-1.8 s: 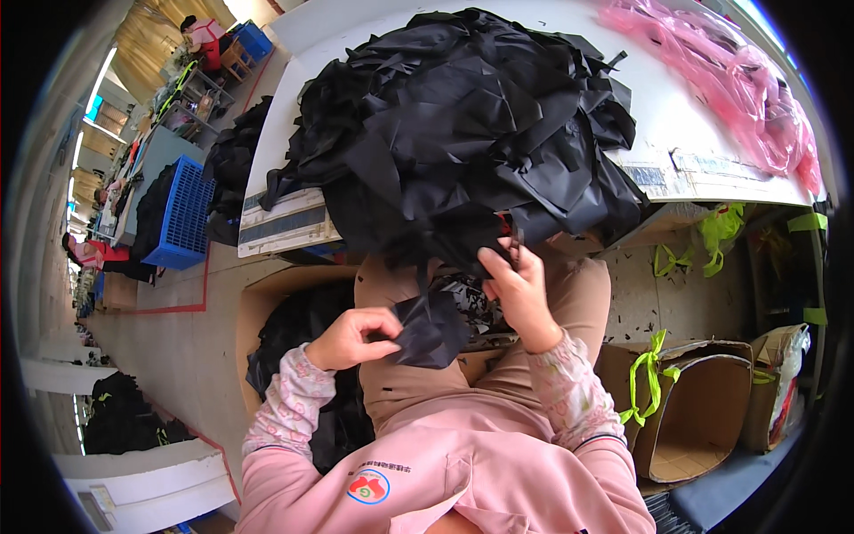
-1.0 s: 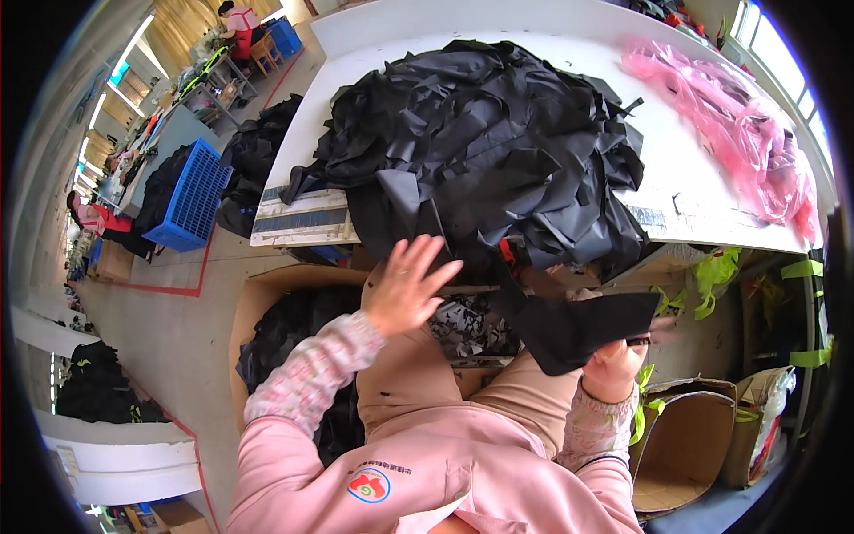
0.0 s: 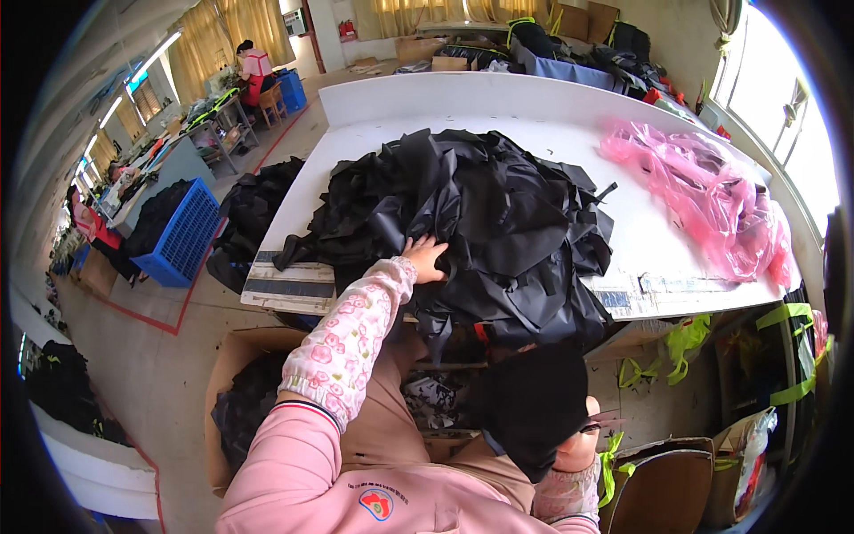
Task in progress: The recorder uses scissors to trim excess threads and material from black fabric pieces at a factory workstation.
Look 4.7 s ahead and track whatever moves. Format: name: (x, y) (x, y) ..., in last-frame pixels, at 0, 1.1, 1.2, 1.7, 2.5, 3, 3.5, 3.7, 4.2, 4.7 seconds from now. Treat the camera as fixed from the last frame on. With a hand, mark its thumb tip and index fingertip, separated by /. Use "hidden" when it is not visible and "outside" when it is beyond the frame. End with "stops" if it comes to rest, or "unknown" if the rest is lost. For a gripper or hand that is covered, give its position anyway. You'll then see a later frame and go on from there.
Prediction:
small metal thread snips: (594, 426) (502, 377) (516, 371) (506, 395) (536, 387) (553, 382) (549, 388) (575, 384) (471, 385) (490, 399)
black fabric piece: (531, 400) (446, 336) (470, 333) (473, 391) (466, 386) (472, 395) (468, 375) (479, 379) (467, 389) (458, 402)
black fabric piece: (430, 207) (452, 213) stops
left hand: (443, 282)/(447, 248) (430, 365)/(436, 343) (424, 368)/(416, 342) (460, 404)/(467, 393) (438, 366)/(455, 354) (446, 389)/(458, 368) (431, 379)/(411, 329) (436, 382)/(431, 342) (442, 390)/(445, 377) (449, 396)/(453, 389)
right hand: (567, 429)/(556, 413) (474, 381)/(472, 372) (483, 378)/(481, 369) (479, 412)/(486, 392) (508, 403)/(522, 384) (528, 384)/(534, 379) (530, 382)/(538, 391) (560, 374)/(555, 370) (461, 389)/(468, 373) (471, 399)/(479, 396)

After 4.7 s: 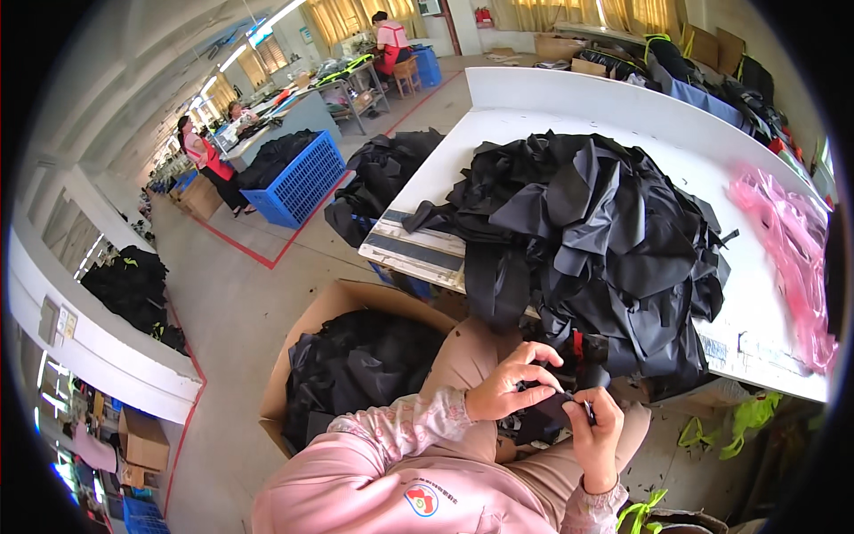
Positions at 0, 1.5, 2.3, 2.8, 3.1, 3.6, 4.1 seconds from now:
small metal thread snips: (588, 409) (597, 390) (554, 398) (552, 399) (553, 400) (554, 405) (560, 405)
black fabric piece: (558, 403) (558, 420) (555, 377) (556, 380) (556, 383) (556, 387) (557, 390)
left hand: (551, 396)/(558, 389) (549, 414)/(559, 404) (538, 385)/(543, 379) (540, 396)/(542, 386) (541, 399)/(541, 391) (541, 404)/(543, 394) (542, 406)/(546, 398)
right hand: (571, 404)/(579, 403) (568, 403)/(573, 395) (544, 412)/(543, 416) (538, 409)/(551, 412) (539, 411)/(553, 413) (541, 413)/(554, 418) (546, 413)/(557, 420)

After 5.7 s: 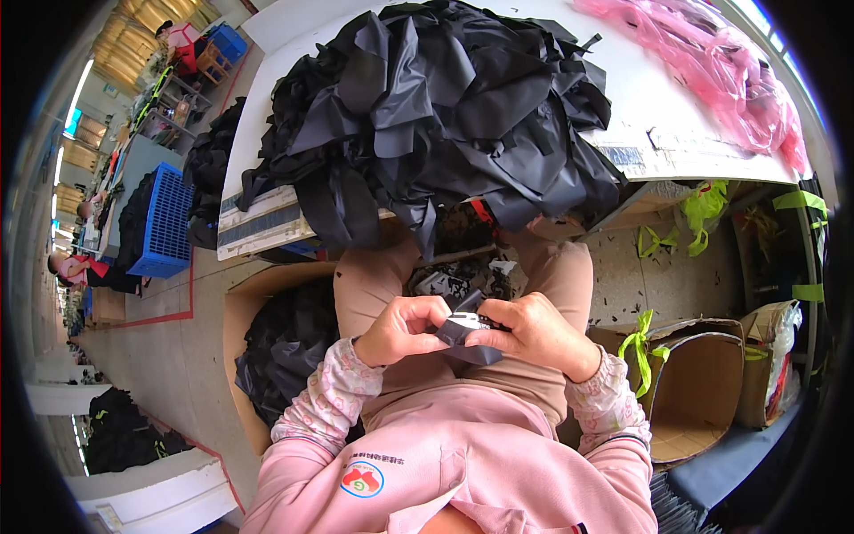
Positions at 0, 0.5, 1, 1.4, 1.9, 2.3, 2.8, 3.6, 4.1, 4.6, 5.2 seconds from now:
small metal thread snips: (472, 322) (478, 335) (477, 341) (476, 350) (470, 357) (475, 342) (471, 318) (465, 316) (483, 302) (507, 284) (469, 309)
black fabric piece: (464, 336) (448, 359) (443, 368) (444, 371) (445, 376) (445, 367) (448, 314) (453, 319) (448, 313) (376, 317) hidden
left hand: (446, 348)/(446, 339) (428, 355)/(433, 350) (431, 366)/(436, 364) (436, 368)/(439, 366) (440, 376)/(445, 375) (441, 366)/(448, 363) (443, 313)/(450, 302) (447, 323)/(454, 310) (439, 317)/(443, 308) (316, 324)/(313, 319) (323, 190)/(301, 163)
right hand: (472, 341)/(498, 329) (481, 359)/(502, 335) (482, 369)/(499, 342) (480, 376)/(492, 345) (477, 379)/(489, 353) (481, 365)/(499, 342) (464, 341)/(490, 321) (459, 335)/(487, 320) (474, 322)/(501, 315) (497, 298)/(515, 288) (463, 319)/(475, 308)

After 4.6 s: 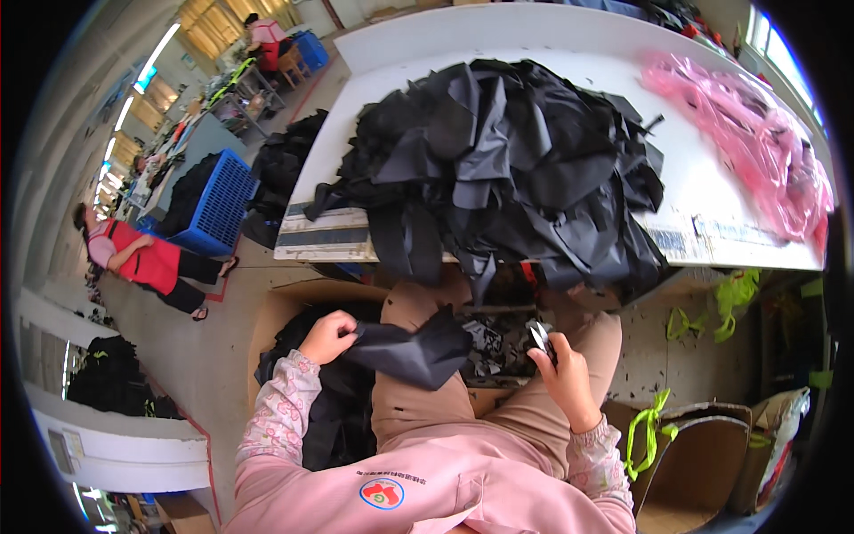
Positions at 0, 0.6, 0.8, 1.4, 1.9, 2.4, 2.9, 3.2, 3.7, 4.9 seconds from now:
small metal thread snips: (542, 342) (502, 358) (509, 375) (544, 362) (543, 349) (544, 372) (560, 351) (551, 352) (559, 355) (613, 347)
black fabric piece: (484, 144) (484, 144) (479, 145) (509, 195) (503, 281) (409, 391) (494, 321) (495, 315) (503, 297) (512, 333)
left hand: (352, 344)/(350, 339) (390, 222)/(373, 192) (454, 180)/(450, 160) (518, 257)/(511, 248) (494, 384)/(495, 372) (326, 411)/(342, 418) (413, 310)/(483, 303) (496, 379)/(508, 330) (481, 332)/(489, 317) (471, 319)/(488, 316)
right hand: (531, 353)/(548, 346) (495, 367)/(508, 358) (500, 382)/(510, 374) (531, 357)/(530, 353) (518, 355)/(518, 338) (498, 384)/(504, 329) (532, 344)/(538, 341) (536, 339)/(548, 335) (529, 354)/(543, 358) (583, 336)/(594, 330)

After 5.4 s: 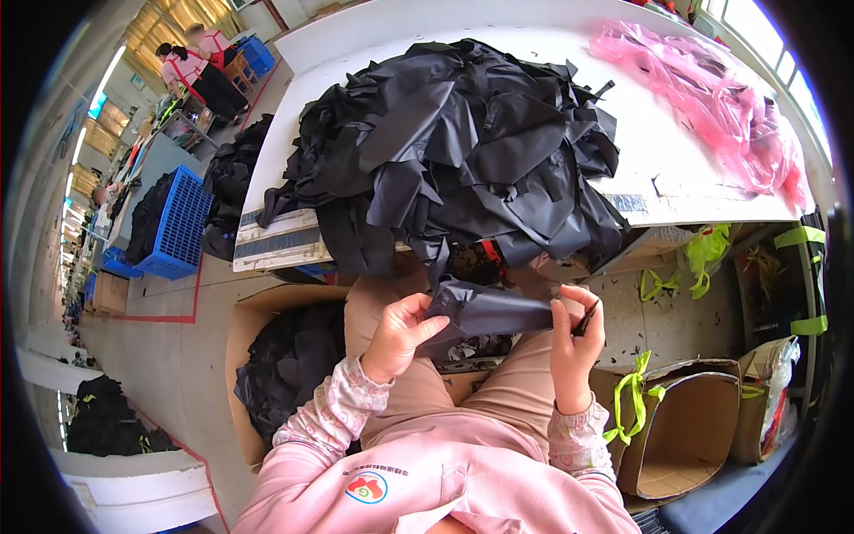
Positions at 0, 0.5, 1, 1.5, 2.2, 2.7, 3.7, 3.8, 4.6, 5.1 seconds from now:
small metal thread snips: (586, 318) (500, 331) (504, 337) (500, 345) (507, 332) (505, 323) (469, 334) stops
black fabric piece: (487, 311) (485, 314) (482, 329) (478, 337) (470, 354) (473, 355) (444, 308) (443, 308) (454, 312) (456, 317)
left hand: (446, 322)/(448, 310) (456, 333)/(457, 320) (453, 345)/(454, 333) (455, 358)/(452, 343) (459, 349)/(463, 336) (459, 356)/(466, 343) (437, 326)/(435, 315) (436, 326)/(433, 317) (446, 340)/(442, 332) (449, 347)/(444, 337)
right hand: (556, 307)/(566, 297) (475, 329)/(485, 319) (480, 340)/(487, 335) (477, 352)/(483, 343) (475, 343)/(484, 343) (473, 340)/(484, 338) (462, 349)/(464, 350) (458, 350)/(460, 356) (449, 351)/(466, 351) (454, 349)/(468, 351)

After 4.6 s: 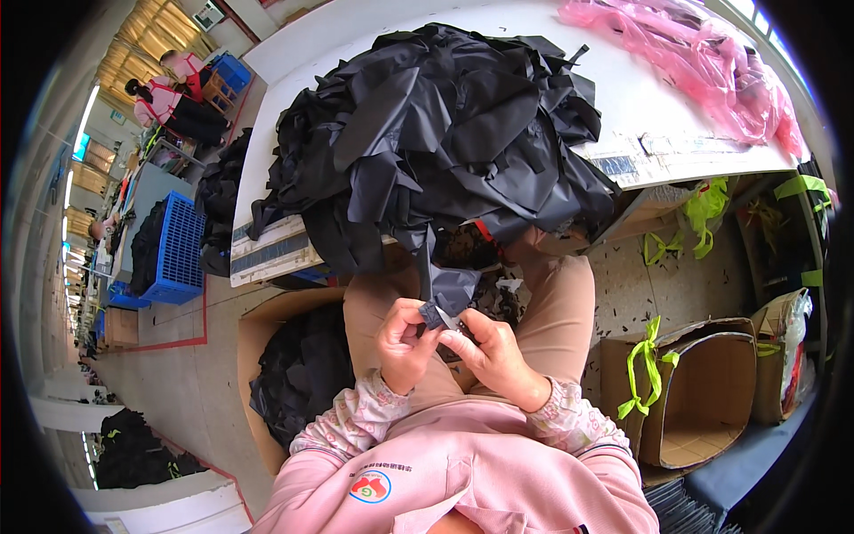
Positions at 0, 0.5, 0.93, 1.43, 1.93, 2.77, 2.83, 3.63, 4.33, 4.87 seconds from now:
small metal thread snips: (455, 324) (459, 323) (471, 322) (475, 334) (476, 337) (471, 370) (471, 372) (480, 355) (478, 332) (477, 332)
black fabric piece: (444, 299) (447, 304) (447, 319) (464, 346) (463, 351) (453, 387) (453, 389) (453, 387) (458, 331) (457, 331)
left hand: (440, 328)/(434, 321) (444, 336)/(437, 326) (441, 335)/(440, 329) (449, 351)/(450, 342) (450, 359)/(455, 351) (440, 382)/(447, 378) (441, 384)/(447, 382) (444, 388)/(451, 383) (452, 332)/(451, 324) (450, 334)/(451, 326)
right hand: (444, 340)/(462, 338) (448, 337)/(464, 338) (464, 341)/(484, 344) (471, 357)/(497, 342) (473, 356)/(500, 343) (476, 391)/(493, 366) (474, 394)/(491, 369) (481, 380)/(499, 358) (470, 352)/(496, 338) (467, 352)/(493, 338)

